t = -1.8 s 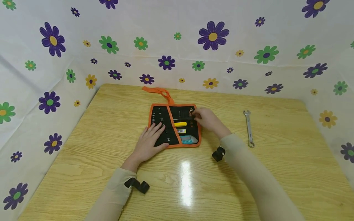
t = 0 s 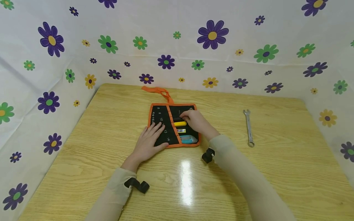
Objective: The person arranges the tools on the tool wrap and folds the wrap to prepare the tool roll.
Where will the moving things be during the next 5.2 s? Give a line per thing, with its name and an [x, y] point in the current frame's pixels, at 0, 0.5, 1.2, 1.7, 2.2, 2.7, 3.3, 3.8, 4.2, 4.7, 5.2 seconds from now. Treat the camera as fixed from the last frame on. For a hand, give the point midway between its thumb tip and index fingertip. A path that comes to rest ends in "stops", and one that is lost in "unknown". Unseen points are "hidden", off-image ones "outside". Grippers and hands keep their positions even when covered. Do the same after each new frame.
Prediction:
silver combination wrench: [249, 128] [249, 128] [249, 128] [249, 128] [250, 127] [250, 127] [251, 125] [249, 125] [248, 123] [245, 122] [240, 122]
right hand: [182, 118] [191, 117] [229, 125] [249, 134] [247, 140] [248, 141] [251, 139] [249, 136] [246, 129] [244, 125] [239, 126]

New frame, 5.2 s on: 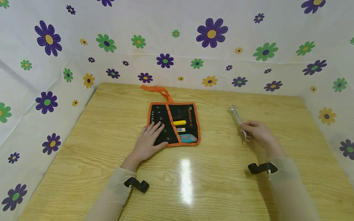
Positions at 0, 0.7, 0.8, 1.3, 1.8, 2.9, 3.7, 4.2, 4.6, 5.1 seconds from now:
silver combination wrench: [240, 123] [235, 113] [234, 114] [232, 114] [225, 115] [221, 115] [204, 112] [195, 110] [190, 110] [189, 110]
right hand: [239, 125] [232, 118] [232, 117] [229, 115] [223, 111] [224, 110] [215, 108] [205, 106] [200, 107] [198, 107]

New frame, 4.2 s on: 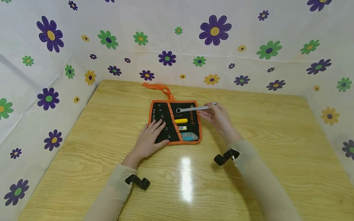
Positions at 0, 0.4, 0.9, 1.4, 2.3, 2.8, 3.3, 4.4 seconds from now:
silver combination wrench: [197, 109] [193, 109] [192, 109] [191, 108] [190, 107] [191, 109] [190, 109] [187, 107]
right hand: [207, 105] [201, 105] [200, 106] [199, 105] [198, 104] [201, 105] [200, 106] [194, 103]

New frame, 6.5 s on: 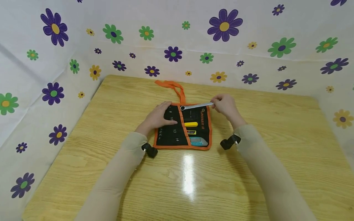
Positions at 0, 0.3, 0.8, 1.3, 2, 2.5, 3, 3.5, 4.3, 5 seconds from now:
silver combination wrench: [200, 105] [201, 106] [206, 110] [205, 110] [200, 109] [198, 108] [196, 111] [194, 113] stops
right hand: [212, 101] [213, 101] [218, 104] [217, 105] [211, 104] [208, 103] [207, 107] [205, 108] stops

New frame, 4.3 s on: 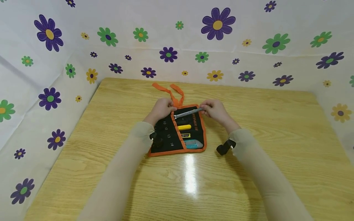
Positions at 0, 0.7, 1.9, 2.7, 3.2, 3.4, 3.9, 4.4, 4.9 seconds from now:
silver combination wrench: [191, 112] [191, 113] [190, 113] [183, 113] stops
right hand: [200, 107] [201, 108] [200, 109] [191, 110] [196, 114] [198, 114] [193, 115] [190, 114] [189, 126]

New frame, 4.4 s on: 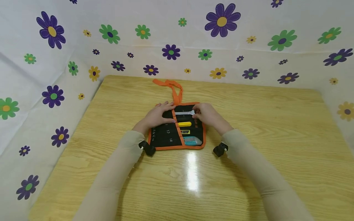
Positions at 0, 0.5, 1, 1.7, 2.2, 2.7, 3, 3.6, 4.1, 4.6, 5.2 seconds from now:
black tool wrap with orange trim: [177, 126] [177, 127] [177, 127] [178, 124] [178, 121] [178, 120] [178, 119] [180, 119] [178, 118] stops
left hand: [177, 113] [175, 115] [175, 132] [174, 136] [173, 128] [174, 129] [172, 130] [172, 122] [172, 115] [172, 113] [172, 116]
right hand: [192, 113] [191, 125] [190, 143] [190, 139] [191, 128] [188, 131] [190, 129] [192, 122] [187, 119] [188, 117] [189, 116]

